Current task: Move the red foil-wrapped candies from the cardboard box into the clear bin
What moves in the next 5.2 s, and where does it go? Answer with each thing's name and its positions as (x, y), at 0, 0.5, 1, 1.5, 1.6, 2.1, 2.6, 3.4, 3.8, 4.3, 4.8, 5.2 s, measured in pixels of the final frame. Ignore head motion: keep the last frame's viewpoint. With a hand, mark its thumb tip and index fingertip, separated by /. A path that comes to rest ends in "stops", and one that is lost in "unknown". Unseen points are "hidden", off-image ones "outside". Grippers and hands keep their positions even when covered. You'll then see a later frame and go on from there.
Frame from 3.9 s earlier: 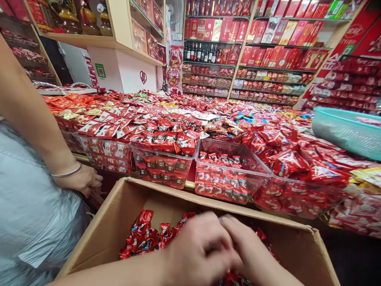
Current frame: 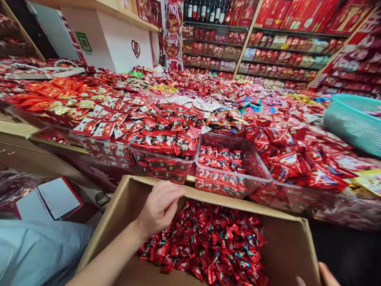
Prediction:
small bunch of red foil candies: hidden hidden (198, 236) (190, 235) (191, 233) (192, 220) (190, 218) (187, 217) (186, 213) (199, 218) (189, 192) (195, 183)
red foil-wrapped candy: hidden hidden hidden (210, 223) (209, 223) (209, 223) (241, 185) hidden hidden hidden hidden hidden
red foil-wrapped candy: hidden hidden hidden hidden hidden hidden hidden hidden (198, 214) (214, 220) (218, 195) (213, 182)
left hand: (177, 200)/(186, 193) (195, 230)/(207, 231) (202, 205)/(216, 219) (204, 216)/(208, 203) (204, 212)/(209, 205) (209, 222)/(208, 215) (206, 220)/(204, 217) (199, 219)/(199, 218) (200, 223)/(201, 210) (219, 226)/(215, 213) (210, 198)/(213, 186) (212, 185)/(216, 185)

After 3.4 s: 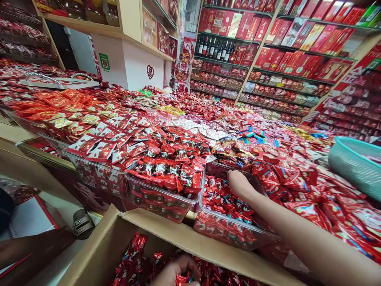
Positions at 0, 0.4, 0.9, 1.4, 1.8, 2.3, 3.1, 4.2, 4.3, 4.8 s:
small bunch of red foil candies: (184, 279) (185, 279) outside (193, 251) (200, 234) (199, 236) hidden hidden hidden hidden
red foil-wrapped candy: hidden (201, 283) outside (230, 260) (222, 234) (216, 234) (241, 184) hidden hidden hidden
red foil-wrapped candy: hidden hidden hidden hidden hidden hidden hidden (194, 241) (195, 240) (191, 265)
left hand: outside/(199, 280) outside/(204, 272) outside/(222, 282) (222, 269)/(225, 246) (222, 241)/(227, 241) (221, 246)/(224, 230) (215, 249)/(223, 234) (211, 249)/(220, 237) (210, 248)/(219, 237) (205, 227)/(208, 219)
right hand: (232, 180)/(228, 181) (222, 248)/(220, 253) unknown

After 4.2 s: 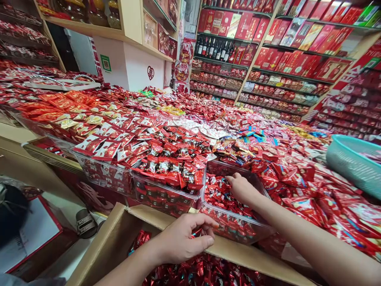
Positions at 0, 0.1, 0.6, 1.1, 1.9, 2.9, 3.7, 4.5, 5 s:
red foil-wrapped candy: (197, 233) (198, 232) (195, 254) (211, 226) (242, 179) hidden hidden hidden hidden
red foil-wrapped candy: hidden hidden hidden hidden hidden (196, 239) (250, 200) hidden hidden
left hand: (213, 240)/(221, 230) (212, 239)/(220, 229) (207, 220)/(210, 213) (213, 232)/(212, 215) (209, 234)/(215, 225) (189, 251)/(214, 211) (211, 240)/(216, 223) (210, 246)/(216, 236) (211, 248)/(216, 237)
right hand: (234, 188)/(227, 180) (234, 187)/(228, 183) (211, 266)/(211, 262) (224, 251)/(219, 239) (243, 179)/(247, 180) (204, 249)/(200, 224) (254, 217)/(251, 210) (243, 199)/(244, 199) unknown

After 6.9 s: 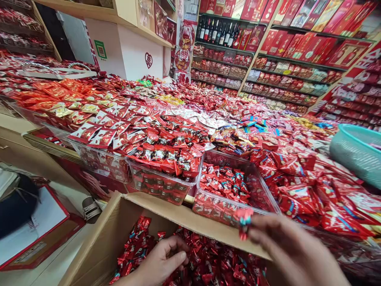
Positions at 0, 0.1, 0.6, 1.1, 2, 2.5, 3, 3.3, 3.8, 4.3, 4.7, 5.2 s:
red foil-wrapped candy: hidden (244, 188) (234, 180) hidden hidden hidden hidden hidden hidden hidden hidden hidden
left hand: (188, 254)/(188, 253) (189, 258)/(189, 256) (178, 266)/(185, 263) (175, 269)/(184, 267) (152, 237)/(156, 226) (180, 249)/(178, 250) (179, 272)/(183, 270) (168, 281)/(175, 277) (165, 266)/(170, 261) (167, 258)/(169, 261) (199, 233)/(198, 227) (198, 242)/(197, 237)

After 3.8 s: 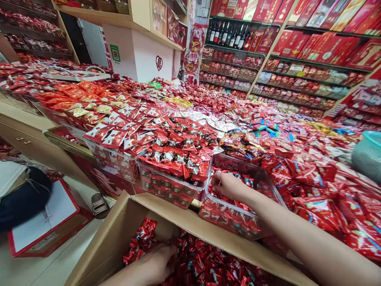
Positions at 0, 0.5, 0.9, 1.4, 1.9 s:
left hand: (169, 269)/(175, 264) (172, 262)/(174, 264) (209, 240)/(207, 234) (207, 250)/(206, 245) (168, 210)/(172, 207)
right hand: (216, 188)/(213, 187) (223, 179)/(220, 179) (215, 277)/(213, 258) (222, 272)/(218, 258) (255, 178)/(246, 180)

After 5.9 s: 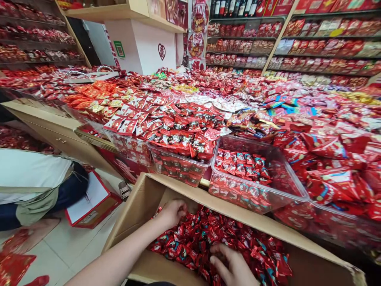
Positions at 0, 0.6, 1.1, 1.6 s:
red foil-wrapped candy: hidden (215, 231) (213, 234) (249, 176)
red foil-wrapped candy: hidden (204, 244) (203, 247) (201, 237)
left hand: (189, 215)/(186, 213) (214, 233)/(213, 222) (211, 231)/(215, 228) (206, 229)/(206, 224)
right hand: (212, 256)/(209, 256) (221, 244)/(217, 237) (223, 235)/(223, 227) (257, 177)/(251, 172)

